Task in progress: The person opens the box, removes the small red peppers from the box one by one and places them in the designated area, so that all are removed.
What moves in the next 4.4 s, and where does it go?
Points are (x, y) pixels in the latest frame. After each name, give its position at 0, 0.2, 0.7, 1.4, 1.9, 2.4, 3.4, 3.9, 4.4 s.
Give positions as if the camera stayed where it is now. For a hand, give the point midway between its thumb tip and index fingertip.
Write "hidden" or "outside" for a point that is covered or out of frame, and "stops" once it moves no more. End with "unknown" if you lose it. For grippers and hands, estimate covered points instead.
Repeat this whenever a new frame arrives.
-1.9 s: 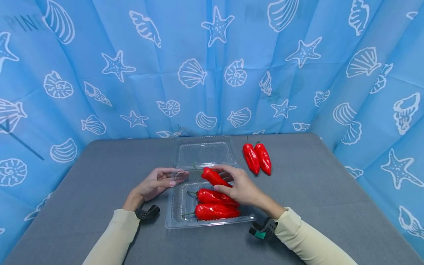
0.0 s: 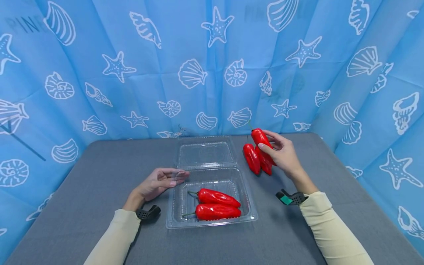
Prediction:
small red pepper: (264, 144) (268, 145) (275, 148) (275, 153) (273, 155) stops
right hand: (265, 138) (270, 137) (279, 140) (279, 148) stops

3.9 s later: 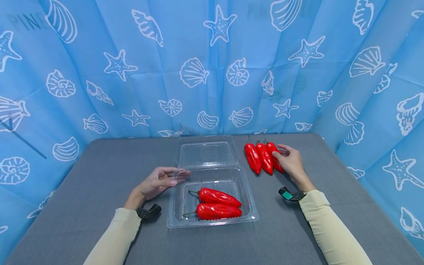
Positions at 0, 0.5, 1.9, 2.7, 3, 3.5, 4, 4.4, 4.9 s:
right hand: (281, 149) (281, 149) (259, 147) (242, 159) (235, 165) (226, 175) (220, 182) (216, 189) (215, 195)

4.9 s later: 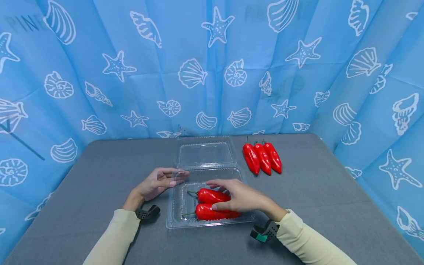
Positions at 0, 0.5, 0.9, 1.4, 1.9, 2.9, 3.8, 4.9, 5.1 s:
small red pepper: (215, 197) (215, 198) (216, 199) (217, 200) (217, 198) (218, 189) (225, 178) (261, 151) (266, 148)
right hand: (214, 195) (214, 198) (214, 199) (215, 198) (216, 195) (217, 182) (223, 175) (260, 146) (266, 143)

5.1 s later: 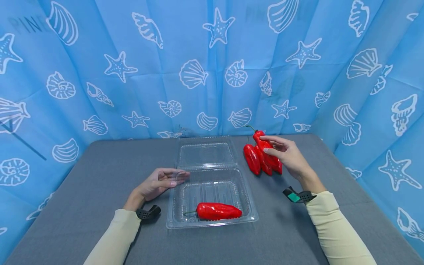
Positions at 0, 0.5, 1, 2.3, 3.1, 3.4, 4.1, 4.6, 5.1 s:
small red pepper: (266, 149) (279, 146) (285, 150) (284, 156) stops
right hand: (266, 144) (279, 140) (286, 144) (284, 153) stops

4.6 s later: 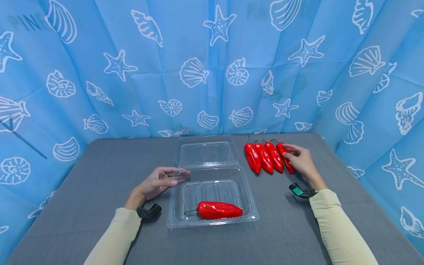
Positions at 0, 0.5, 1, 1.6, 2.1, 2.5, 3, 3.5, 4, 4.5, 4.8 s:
right hand: (287, 149) (286, 149) (286, 149) (288, 145) (282, 143) (270, 145) (253, 154) (240, 165) (230, 175) (222, 186) (219, 194)

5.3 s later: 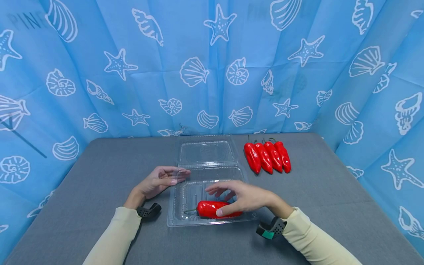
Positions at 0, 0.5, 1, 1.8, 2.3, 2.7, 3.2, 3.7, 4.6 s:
small red pepper: (219, 210) (219, 210) (218, 211) (218, 211) (217, 203) (220, 194) (224, 188) (226, 184) (238, 170)
right hand: (217, 200) (216, 206) (216, 210) (218, 211) (218, 202) (219, 192) (223, 185) (226, 180) (240, 167)

